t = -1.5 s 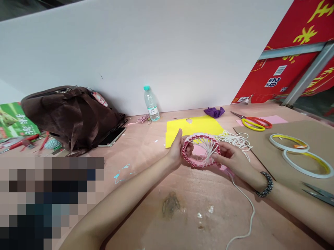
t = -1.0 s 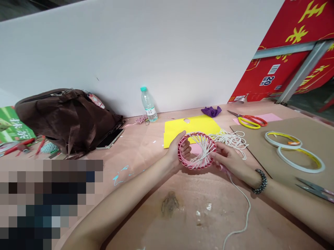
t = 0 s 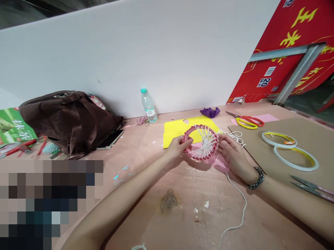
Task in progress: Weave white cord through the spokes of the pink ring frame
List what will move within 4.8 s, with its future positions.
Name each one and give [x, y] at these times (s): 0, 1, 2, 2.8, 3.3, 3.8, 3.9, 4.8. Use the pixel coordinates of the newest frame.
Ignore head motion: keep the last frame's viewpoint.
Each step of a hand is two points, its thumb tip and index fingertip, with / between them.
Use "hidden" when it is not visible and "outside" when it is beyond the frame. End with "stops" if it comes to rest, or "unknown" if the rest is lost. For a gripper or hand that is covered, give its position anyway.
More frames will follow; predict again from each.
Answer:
pink woven ring frame: [201, 143] [197, 137] [189, 131] [197, 133] [195, 136] [195, 141] [196, 141] [199, 145]
white cord: [233, 139] [228, 142] [234, 152] [224, 157] [215, 157] [222, 150] [223, 149] [222, 155]
left hand: [194, 140]/[193, 141] [194, 141]/[197, 142] [189, 137]/[185, 133] [188, 137]/[189, 135] [183, 137]/[186, 137] [186, 137]/[190, 137] [187, 137]/[191, 136] [189, 138]/[192, 139]
right hand: [217, 142]/[213, 140] [205, 157]/[204, 159] [211, 154]/[210, 150] outside [214, 179]/[210, 181] [230, 138]/[226, 134] [231, 139]/[226, 135] [227, 147]/[219, 145]

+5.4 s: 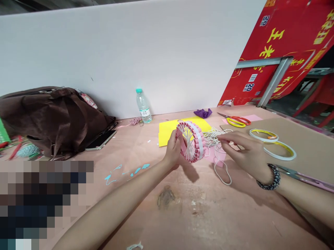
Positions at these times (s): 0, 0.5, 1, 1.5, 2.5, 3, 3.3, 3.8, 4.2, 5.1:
pink woven ring frame: [190, 142] [190, 141] [190, 141] [195, 143] [199, 146] [197, 144] [200, 144] [198, 147] [199, 147] [194, 144]
white cord: [214, 141] [215, 141] [215, 141] [218, 141] [222, 136] [223, 136] [223, 135] [223, 135] [219, 137] [217, 158]
left hand: [182, 134]/[184, 136] [182, 133]/[183, 134] [183, 133]/[184, 134] [185, 136]/[187, 137] [186, 139]/[188, 137] [184, 139]/[186, 137] [188, 136]/[190, 135] [188, 134]/[187, 143] [190, 136]/[186, 145] [185, 132]/[184, 141]
right hand: [225, 142]/[218, 139] [227, 142]/[220, 140] [226, 142]/[220, 140] [225, 145]/[216, 143] [217, 143]/[219, 140] [211, 153]/[216, 136] [213, 148]/[216, 137] [212, 149]/[210, 136] [215, 147]/[212, 143] outside

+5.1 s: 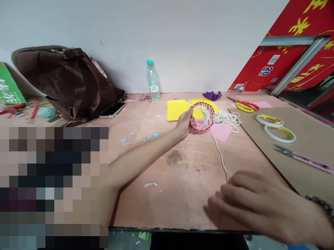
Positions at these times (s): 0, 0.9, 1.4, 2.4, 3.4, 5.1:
pink woven ring frame: [201, 117] [202, 116] [202, 116] [199, 115] [203, 114] [212, 101]
white cord: [225, 122] [226, 122] [226, 120] [226, 113] [228, 112] [203, 129]
left hand: [194, 104]/[191, 115] [194, 105]/[192, 115] [194, 104]/[192, 114] [189, 107]/[186, 107] [204, 119]/[205, 118] [210, 129]/[208, 127]
right hand: [231, 210]/[215, 205] [243, 243]/[219, 230] outside/[217, 240] [208, 121]/[204, 122] [207, 124]/[208, 126] [219, 111]/[215, 111]

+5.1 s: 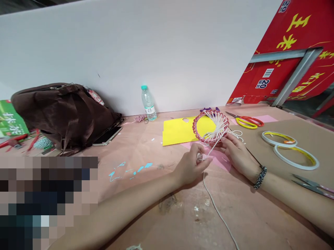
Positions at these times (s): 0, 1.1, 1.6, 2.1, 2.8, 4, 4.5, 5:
pink woven ring frame: [210, 126] [210, 127] [209, 127] [210, 127] [210, 127] [209, 127] [209, 127] [205, 117]
white cord: [204, 158] [214, 183] [212, 174] [207, 164] [206, 164] [216, 206] [213, 186] [208, 167]
left hand: [211, 160]/[208, 156] [222, 185]/[220, 182] [219, 173]/[218, 172] [215, 164]/[213, 165] [214, 162]/[214, 162] [223, 220]/[226, 202] [217, 193]/[216, 183] [212, 172]/[208, 169]
right hand: [219, 137]/[215, 136] [219, 137]/[216, 137] [219, 138]/[215, 137] [219, 138]/[216, 137] [219, 138]/[216, 137] [220, 138]/[217, 138] [218, 138]/[217, 140] [216, 128]/[213, 129]

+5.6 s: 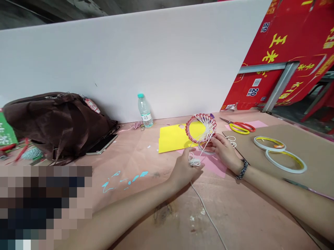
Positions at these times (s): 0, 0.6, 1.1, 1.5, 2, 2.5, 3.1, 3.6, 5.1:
white cord: [196, 162] [199, 167] [203, 181] [207, 202] [202, 178] [199, 166] [204, 172] [209, 203] [202, 171]
left hand: [205, 166]/[200, 158] [206, 173]/[205, 162] [213, 182]/[208, 168] [220, 195]/[215, 190] [211, 177]/[209, 175] [208, 171]/[205, 163] [210, 175]/[205, 161] [221, 199]/[216, 191] [206, 175]/[206, 169]

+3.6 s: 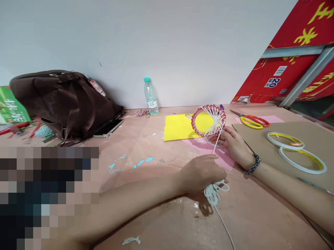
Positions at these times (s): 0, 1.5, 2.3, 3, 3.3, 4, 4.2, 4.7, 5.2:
white cord: [213, 192] [208, 161] [211, 180] [213, 189] [205, 159] [208, 171] [215, 199] [205, 157] [210, 182]
left hand: [226, 190]/[221, 182] [212, 166]/[211, 160] [224, 182]/[219, 169] [224, 181]/[224, 180] [214, 166]/[213, 151] [216, 172]/[216, 164] [228, 190]/[226, 190] [211, 164]/[211, 147] [219, 179]/[218, 169]

